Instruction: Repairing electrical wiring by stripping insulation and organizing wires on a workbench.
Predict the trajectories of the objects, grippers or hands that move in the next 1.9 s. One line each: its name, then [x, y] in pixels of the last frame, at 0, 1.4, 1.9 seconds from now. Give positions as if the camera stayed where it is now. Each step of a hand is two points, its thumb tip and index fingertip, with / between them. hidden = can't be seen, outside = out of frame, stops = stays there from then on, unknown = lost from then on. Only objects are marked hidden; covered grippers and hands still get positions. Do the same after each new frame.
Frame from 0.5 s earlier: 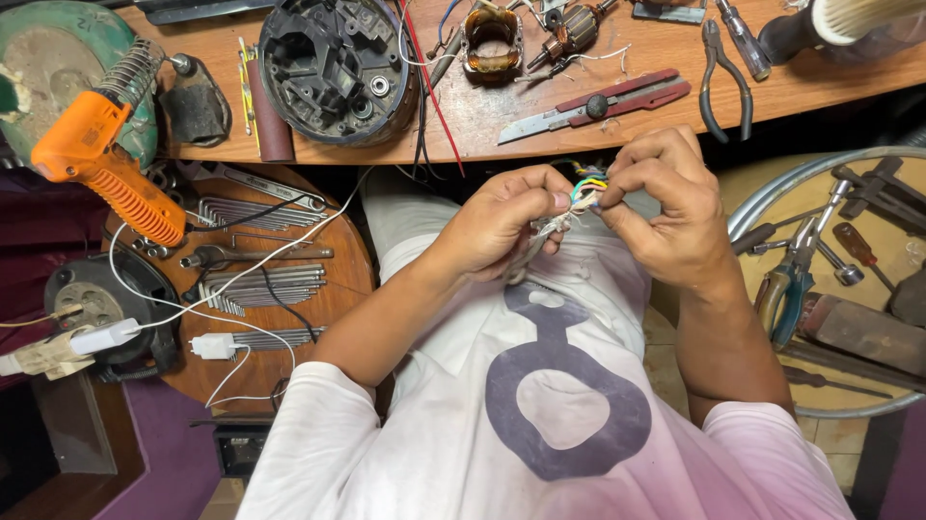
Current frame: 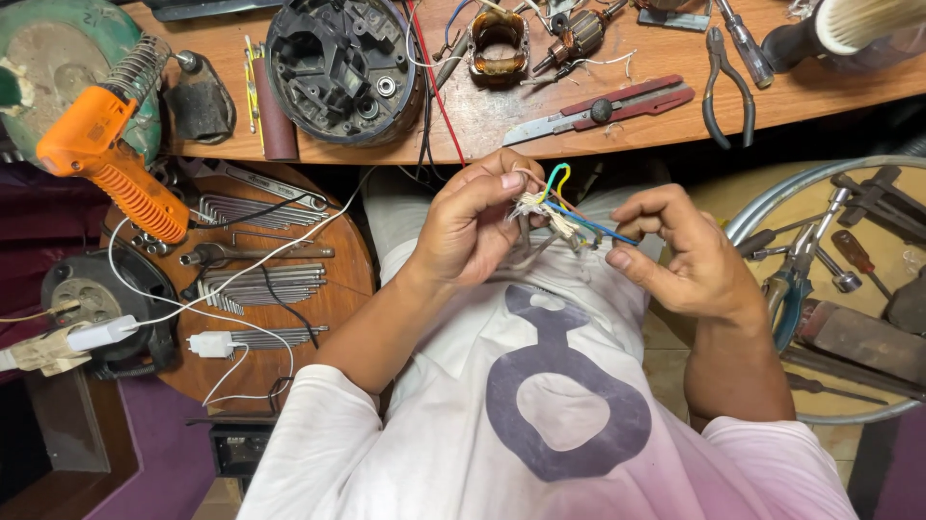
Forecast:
bundle of multicolored wires: [553, 211] [592, 218] [593, 208]
left hand: [515, 182]/[525, 176] [560, 206]/[566, 186] [578, 238]/[596, 180]
right hand: [617, 254]/[618, 217] [649, 219]/[701, 168] [619, 202]/[615, 214]

